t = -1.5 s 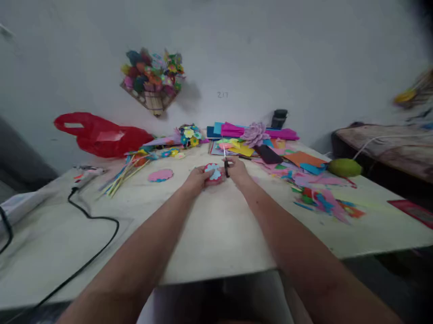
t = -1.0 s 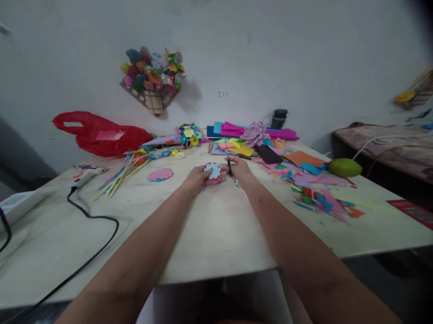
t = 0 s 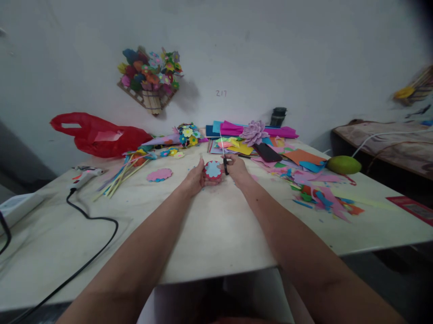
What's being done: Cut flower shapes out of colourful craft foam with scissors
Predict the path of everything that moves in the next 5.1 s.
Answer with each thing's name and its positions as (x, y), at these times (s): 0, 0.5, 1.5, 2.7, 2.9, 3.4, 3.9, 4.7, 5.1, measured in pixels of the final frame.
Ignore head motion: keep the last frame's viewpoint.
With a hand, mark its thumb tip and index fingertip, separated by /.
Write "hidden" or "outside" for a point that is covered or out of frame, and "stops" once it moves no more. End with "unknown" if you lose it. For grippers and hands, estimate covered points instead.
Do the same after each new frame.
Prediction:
black-handled scissors: (225, 160) (225, 161) (227, 159) (221, 162) (223, 161) (225, 162) (224, 163) (218, 167) (216, 170)
red and blue foam flower: (213, 170) (212, 171) (213, 172) (209, 170) (208, 169) (206, 167) (206, 167) (199, 165) (199, 165)
left hand: (205, 159)/(218, 167) (214, 170)/(217, 169) (217, 170)/(218, 170) (214, 167)/(211, 166) (212, 166)/(210, 166) (209, 165)/(208, 165) (209, 165)/(208, 165) (202, 162)/(202, 162) (202, 161)/(199, 162)
right hand: (215, 162)/(222, 157) (215, 163)/(221, 158) (218, 164)/(221, 157) (212, 166)/(217, 159) (213, 166)/(217, 160) (218, 166)/(219, 162) (216, 166)/(219, 161) (214, 169)/(218, 174) (212, 173)/(217, 179)

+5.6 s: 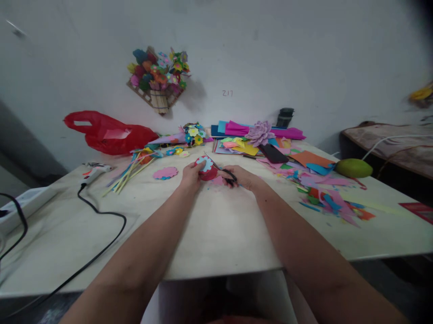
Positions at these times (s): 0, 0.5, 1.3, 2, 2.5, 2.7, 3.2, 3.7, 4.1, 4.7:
left hand: (208, 161)/(205, 162) (208, 161)/(206, 162) (208, 161)/(206, 161) (209, 162)/(204, 162) (207, 162)/(198, 154) (208, 162)/(199, 153) (208, 163)/(200, 153) (208, 163)/(201, 154) (208, 165)/(203, 154) (209, 164)/(206, 156)
right hand: (216, 173)/(222, 178) (217, 173)/(222, 178) (217, 174)/(223, 179) (217, 175)/(222, 179) (216, 174)/(224, 180) (216, 174)/(223, 180) (216, 175)/(224, 179) (217, 177)/(225, 181) (220, 179)/(226, 182) (221, 181)/(223, 182)

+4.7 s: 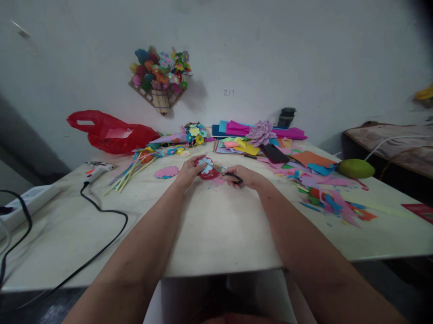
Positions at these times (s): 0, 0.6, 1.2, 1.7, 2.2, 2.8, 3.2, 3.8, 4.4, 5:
black-handled scissors: (225, 174) (223, 171) (222, 170) (219, 168) (218, 166) (218, 166) (218, 166) (218, 167) (232, 160) (229, 161)
red and blue foam flower: (206, 166) (206, 164) (206, 164) (205, 163) (207, 161) (208, 162) (208, 162) (210, 164) (213, 167) (217, 174)
right hand: (221, 180)/(223, 182) (220, 176)/(221, 177) (213, 175)/(222, 177) (212, 170)/(215, 174) (212, 167)/(215, 173) (211, 166)/(215, 173) (209, 167)/(214, 173) (208, 170)/(214, 173) (224, 163)/(227, 160) (220, 165)/(225, 160)

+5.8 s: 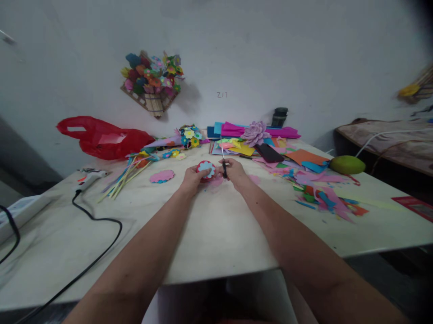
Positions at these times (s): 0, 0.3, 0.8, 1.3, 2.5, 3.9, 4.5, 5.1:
black-handled scissors: (224, 163) (224, 162) (224, 163) (218, 165) (214, 172) stops
red and blue foam flower: (206, 169) (210, 172) (209, 171) (200, 164) stops
left hand: (213, 170)/(211, 168) (217, 174)/(215, 171) (215, 170)/(212, 171) (204, 163)/(200, 163) (202, 163)/(200, 161) (201, 164)/(200, 162) (204, 162)/(199, 162) (204, 162)/(196, 161)
right hand: (214, 166)/(220, 162) (215, 166)/(220, 161) (215, 166)/(220, 162) (212, 166)/(216, 171) (209, 173)/(212, 181) (209, 176)/(215, 182) stops

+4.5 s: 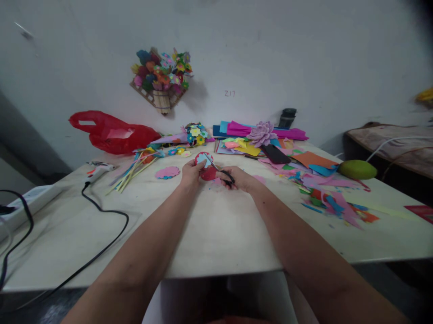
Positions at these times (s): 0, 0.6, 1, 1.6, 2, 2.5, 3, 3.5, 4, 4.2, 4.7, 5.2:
red and blue foam flower: (204, 162) (204, 162) (204, 162) (204, 162) (205, 162) (209, 164) stops

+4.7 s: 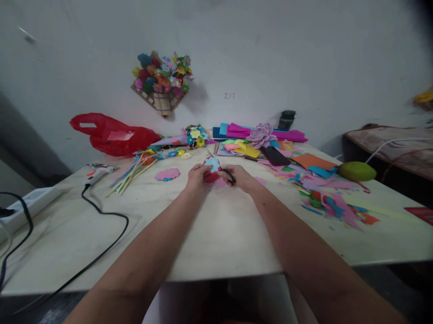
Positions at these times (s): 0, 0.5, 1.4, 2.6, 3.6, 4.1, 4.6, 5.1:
black-handled scissors: (223, 169) (222, 169) (233, 162) (226, 164) (227, 166) (223, 168) stops
red and blue foam flower: (212, 166) (211, 166) (219, 173) (216, 174) (210, 168) (206, 166) stops
left hand: (213, 166)/(203, 168) (212, 165)/(202, 168) (219, 174)/(210, 174) (220, 173)/(213, 173) (214, 167)/(209, 166) (209, 165)/(206, 163) stops
right hand: (214, 174)/(222, 176) (213, 175)/(221, 177) (222, 167)/(226, 160) (221, 175)/(220, 163) (218, 171)/(221, 170) (219, 172)/(221, 178) (218, 175)/(223, 181) (218, 176)/(224, 181)

